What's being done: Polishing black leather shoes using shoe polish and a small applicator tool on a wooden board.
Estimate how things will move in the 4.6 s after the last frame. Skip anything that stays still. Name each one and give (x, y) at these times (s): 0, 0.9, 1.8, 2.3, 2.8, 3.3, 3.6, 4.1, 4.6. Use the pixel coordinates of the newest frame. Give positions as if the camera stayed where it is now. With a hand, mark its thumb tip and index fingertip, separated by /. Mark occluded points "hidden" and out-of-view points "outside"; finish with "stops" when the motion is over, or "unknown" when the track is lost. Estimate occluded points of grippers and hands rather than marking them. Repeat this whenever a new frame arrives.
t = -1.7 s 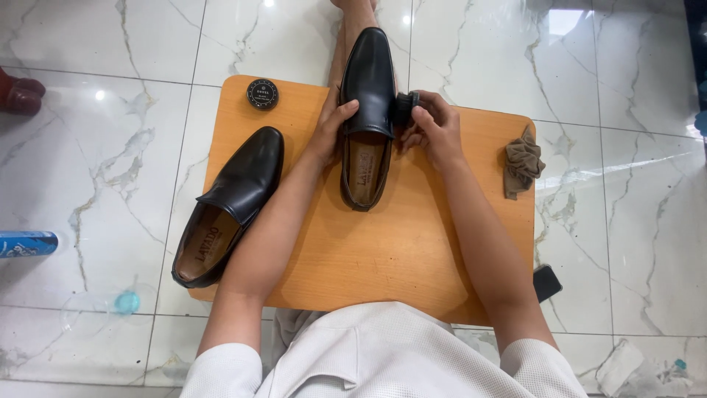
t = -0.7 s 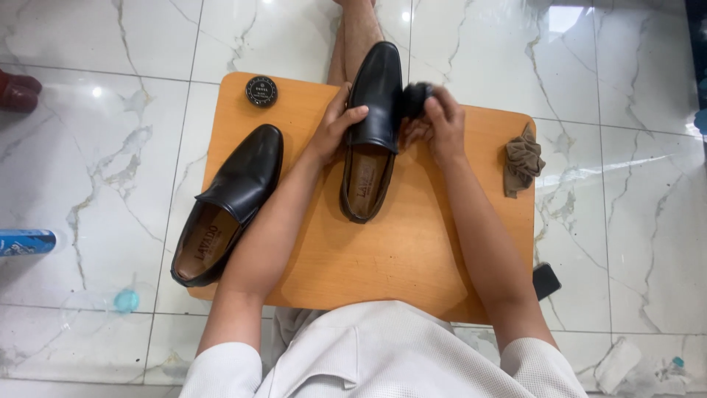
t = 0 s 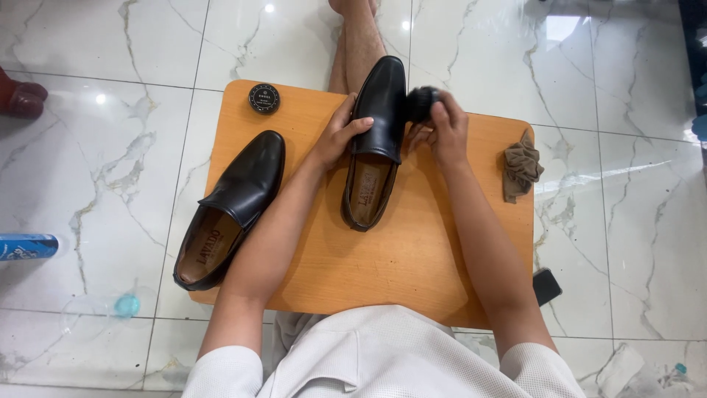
black leather loafer: (376, 142) (372, 171) (368, 179) (365, 179) (363, 180) stops
small black polish applicator brush: (421, 104) (412, 110) (414, 114) (401, 127) (411, 130) (405, 133) (403, 136) (406, 126) (410, 117)
left hand: (375, 119)/(371, 105) (372, 146)/(374, 114) (379, 152)/(390, 139) (383, 161)/(399, 145) (378, 163)/(393, 144) stops
right hand: (441, 102)/(429, 91) (421, 121)/(422, 93) (395, 127)/(420, 83) (379, 147)/(396, 96) (394, 156)/(403, 99) (392, 163)/(402, 98) (390, 169)/(394, 104) (386, 154)/(404, 90) (388, 147)/(410, 84)

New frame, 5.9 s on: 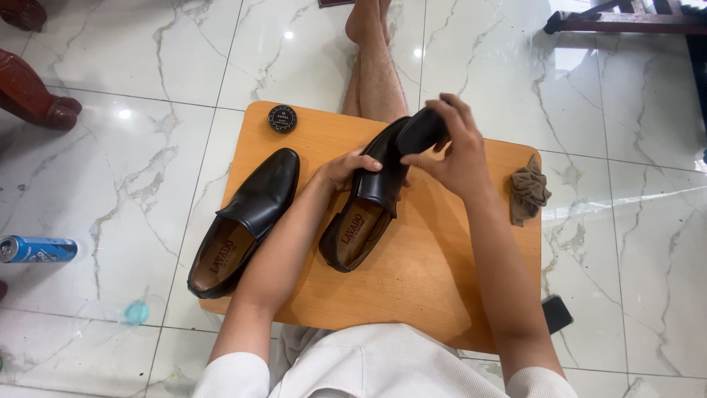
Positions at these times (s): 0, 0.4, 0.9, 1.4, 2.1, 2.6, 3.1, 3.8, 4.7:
black leather loafer: (370, 191) (368, 191) (369, 190) (368, 192) (369, 192) (368, 194) (370, 194) (367, 196) (360, 204)
small black polish applicator brush: (421, 132) (408, 157) (406, 154) (399, 162) (418, 133) (403, 155) (399, 152) (400, 137) (381, 167)
left hand: (384, 172)/(401, 153) (376, 167)/(390, 152) (378, 165)/(394, 150) (373, 169)/(389, 153) (381, 173)/(399, 153) (378, 171)/(396, 153) (380, 155)/(395, 147) (363, 137)/(380, 146) (377, 129)/(390, 129)
right hand: (402, 157)/(426, 101) (396, 190)/(401, 125) (397, 187)/(402, 123) (389, 192)/(391, 130) (400, 155)/(424, 102) (401, 183)/(397, 123) (390, 182)/(395, 119) (379, 171)/(394, 111) (369, 199)/(373, 134)

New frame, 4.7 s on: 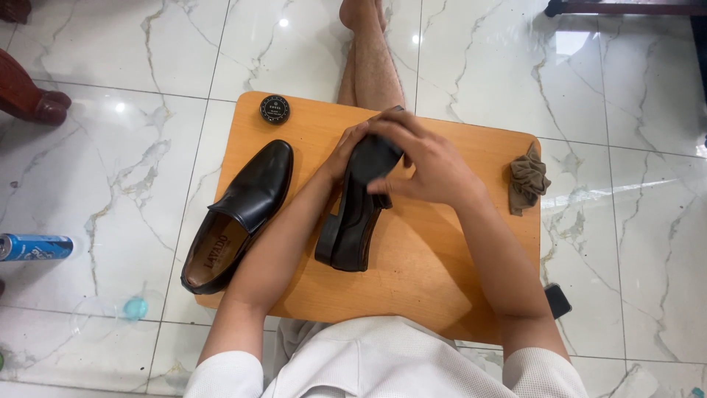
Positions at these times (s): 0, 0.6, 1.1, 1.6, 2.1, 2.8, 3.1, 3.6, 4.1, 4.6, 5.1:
black leather loafer: (357, 197) (356, 197) (356, 198) (354, 196) (349, 199) (354, 201) (354, 201) (347, 211) (346, 208) (354, 207) (360, 199)
small black polish applicator brush: (376, 159) (377, 156) (368, 174) (374, 154) (370, 160) (382, 158) (395, 160) (373, 189) (377, 189) (392, 153) (380, 161)
left hand: (372, 121)/(386, 120) (365, 121)/(393, 116) (365, 113)/(387, 103) (377, 127)/(390, 117) (381, 126)/(392, 124) (391, 127)/(407, 124) (388, 130)/(408, 126) (378, 138)/(398, 143) (374, 124)/(400, 133) (373, 133)/(390, 134) (360, 126)/(388, 134)
right hand: (364, 192)/(367, 125) (367, 185)/(365, 129) (362, 201)/(343, 168) (363, 174)/(354, 135) (347, 181)/(356, 136) (359, 154)/(386, 141) (373, 167)/(397, 143) (347, 203)/(363, 172) (355, 208)/(361, 168) (371, 160)/(390, 134) (357, 163)/(377, 145)

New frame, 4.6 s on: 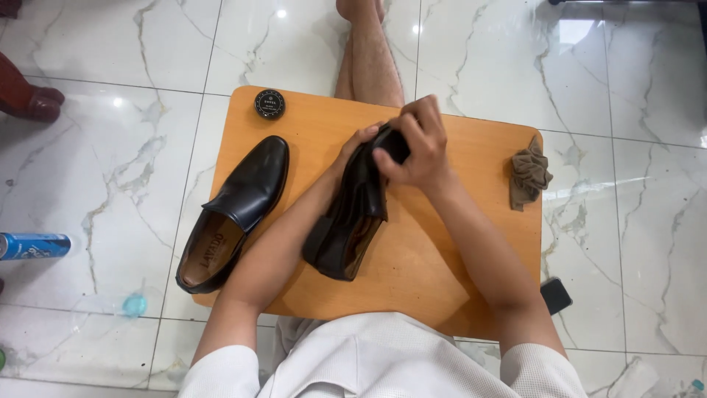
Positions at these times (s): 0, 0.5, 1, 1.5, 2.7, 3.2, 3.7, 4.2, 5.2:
black leather loafer: (353, 201) (360, 193) (365, 194) (361, 194) (358, 195) (365, 191) (357, 194) (363, 193) (358, 184)
small black polish applicator brush: (393, 147) (381, 156) (390, 156) (386, 159) (383, 180) (401, 157) (385, 170) (397, 155) (397, 167)
left hand: (373, 126)/(391, 127) (360, 118)/(388, 126) (380, 124)/(395, 139) (384, 125)/(397, 140) (388, 128)/(392, 147) (392, 129)/(391, 146) (391, 133)/(389, 151) (393, 138)/(391, 142) (367, 132)/(382, 125)
right hand: (371, 154)/(391, 128) (357, 158)/(377, 138) (368, 163)/(385, 140) (362, 166)/(381, 141) (360, 194)/(375, 163) (381, 171)/(401, 141) (363, 181)/(384, 152) (371, 170)/(383, 103) (373, 187)/(370, 116)

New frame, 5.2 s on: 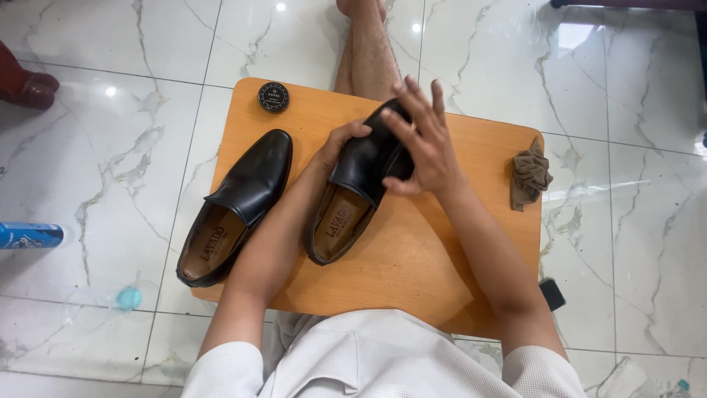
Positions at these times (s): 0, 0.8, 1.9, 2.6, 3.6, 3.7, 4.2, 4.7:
black leather loafer: (358, 180) (347, 173) (365, 192) (364, 197) (364, 199) (359, 201) stops
small black polish applicator brush: (401, 164) (391, 180) (421, 130) (421, 135) (424, 136) (423, 136) stops
left hand: (369, 128)/(383, 122) (350, 119)/(377, 119) (377, 166)/(389, 155) (382, 169)/(392, 160) (385, 169)/(395, 158) (380, 172)/(394, 158) (383, 175)/(396, 159) (381, 179)/(394, 153)
right hand: (376, 183)/(376, 112) (370, 207)/(359, 131) (395, 132)/(423, 104) (430, 116)/(429, 115) (436, 118)/(420, 123) (433, 121)/(423, 118) (432, 125)/(421, 119) (428, 127)/(417, 122)

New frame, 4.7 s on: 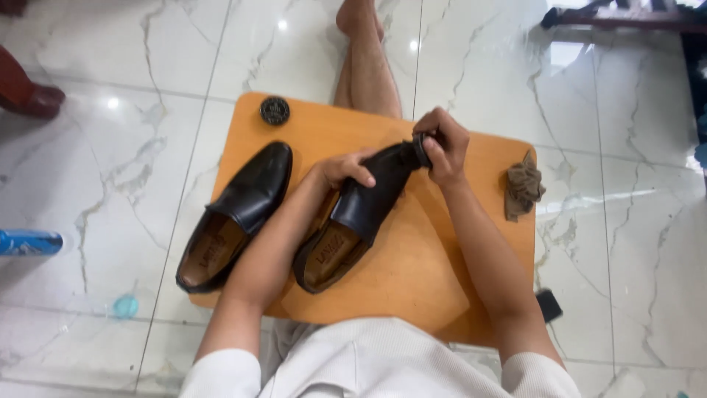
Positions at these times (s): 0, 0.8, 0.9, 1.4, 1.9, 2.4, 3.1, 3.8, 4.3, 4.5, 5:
black leather loafer: (357, 213) (357, 212) (358, 218) (362, 213) (362, 212) (366, 209) (372, 187) (372, 183) stops
small black polish applicator brush: (418, 151) (413, 152) (413, 155) (421, 145) (406, 146) (418, 144) (404, 156) (403, 145) stops
left hand: (381, 189)/(393, 164) (382, 185)/(394, 162) (380, 187)/(392, 164) (387, 179)/(400, 147) (382, 178)/(399, 153) (388, 171)/(400, 141) (379, 146)/(377, 119) (374, 140)/(372, 117) (372, 141)/(372, 118) (373, 142)/(373, 120) (370, 140)/(368, 117)
right hand: (425, 139)/(415, 134) (420, 137)/(411, 138) (421, 140)/(413, 138) (434, 123)/(427, 133) (412, 128)/(412, 131) (434, 123)/(416, 132) (405, 152)/(416, 156) (388, 159)/(414, 147) (390, 160)/(413, 147) (400, 145)/(414, 141) (387, 163)/(411, 146)

